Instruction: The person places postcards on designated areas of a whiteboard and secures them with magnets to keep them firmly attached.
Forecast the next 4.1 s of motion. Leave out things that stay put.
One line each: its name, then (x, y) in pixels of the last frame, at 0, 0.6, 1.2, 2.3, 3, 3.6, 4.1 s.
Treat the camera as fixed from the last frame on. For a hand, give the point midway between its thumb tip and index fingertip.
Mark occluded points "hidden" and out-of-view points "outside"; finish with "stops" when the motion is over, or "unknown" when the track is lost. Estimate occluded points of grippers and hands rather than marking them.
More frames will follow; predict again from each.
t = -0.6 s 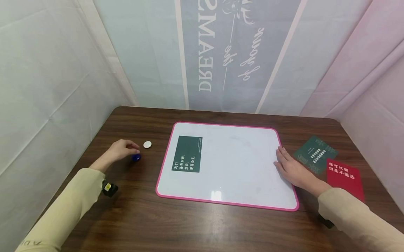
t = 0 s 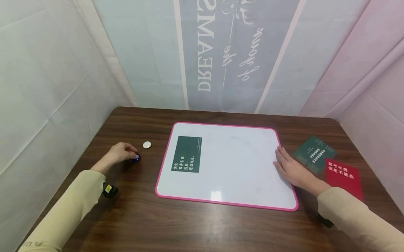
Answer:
blue round magnet: (136, 157) (137, 159) (143, 161) (157, 153) (168, 148) (174, 143) (179, 139)
left hand: (138, 155) (139, 157) (144, 160) (158, 150) (169, 145) (175, 141) (179, 136)

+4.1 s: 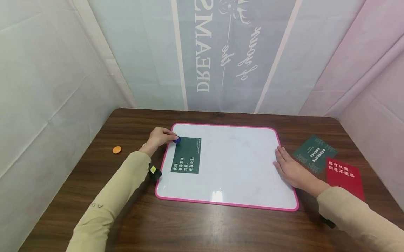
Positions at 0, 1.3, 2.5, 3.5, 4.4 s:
blue round magnet: (177, 140) (187, 137) stops
left hand: (178, 137) (188, 133) (191, 135) (182, 140) (173, 151)

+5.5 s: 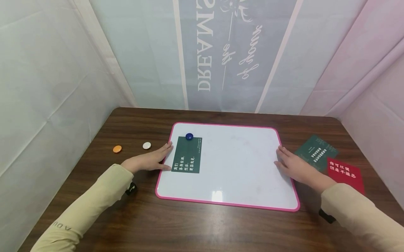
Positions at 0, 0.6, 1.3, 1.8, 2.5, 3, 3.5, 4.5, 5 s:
right hand: (281, 159) (295, 151) (321, 145) (339, 148) (363, 165) (367, 181) (363, 185) (369, 189) (377, 187)

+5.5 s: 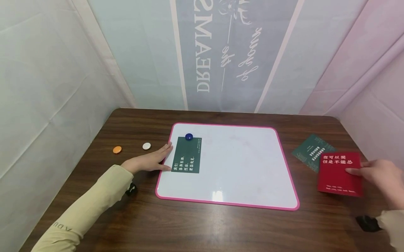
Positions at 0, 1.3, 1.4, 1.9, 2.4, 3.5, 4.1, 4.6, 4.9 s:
red postcard: (340, 174) (312, 161) (309, 160) (295, 156) (283, 155) (260, 152) (249, 150) (242, 151) (237, 153)
right hand: (365, 172) (332, 158) (330, 157) (313, 151) (300, 150) (275, 145) (265, 145) (257, 146) (252, 147)

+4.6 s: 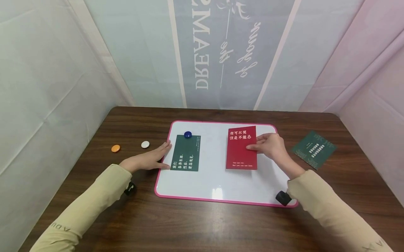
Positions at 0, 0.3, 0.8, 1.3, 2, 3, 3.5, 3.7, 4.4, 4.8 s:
red postcard: (242, 148) (237, 150) (230, 151) (226, 152) (223, 154) stops
right hand: (256, 143) (251, 144) (244, 146) (239, 147) (235, 150) (235, 152) (238, 151) (244, 153) (266, 156) (276, 156)

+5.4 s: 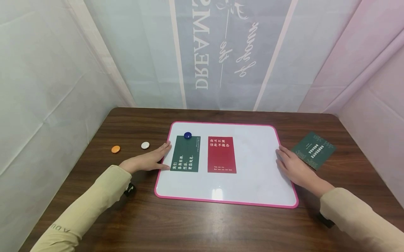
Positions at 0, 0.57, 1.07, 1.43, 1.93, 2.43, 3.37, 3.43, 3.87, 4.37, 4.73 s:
white round magnet: (145, 145) (145, 145) (145, 145) (145, 145) (145, 145) (145, 145) (146, 146) (146, 145) (149, 146) (155, 145) (161, 144)

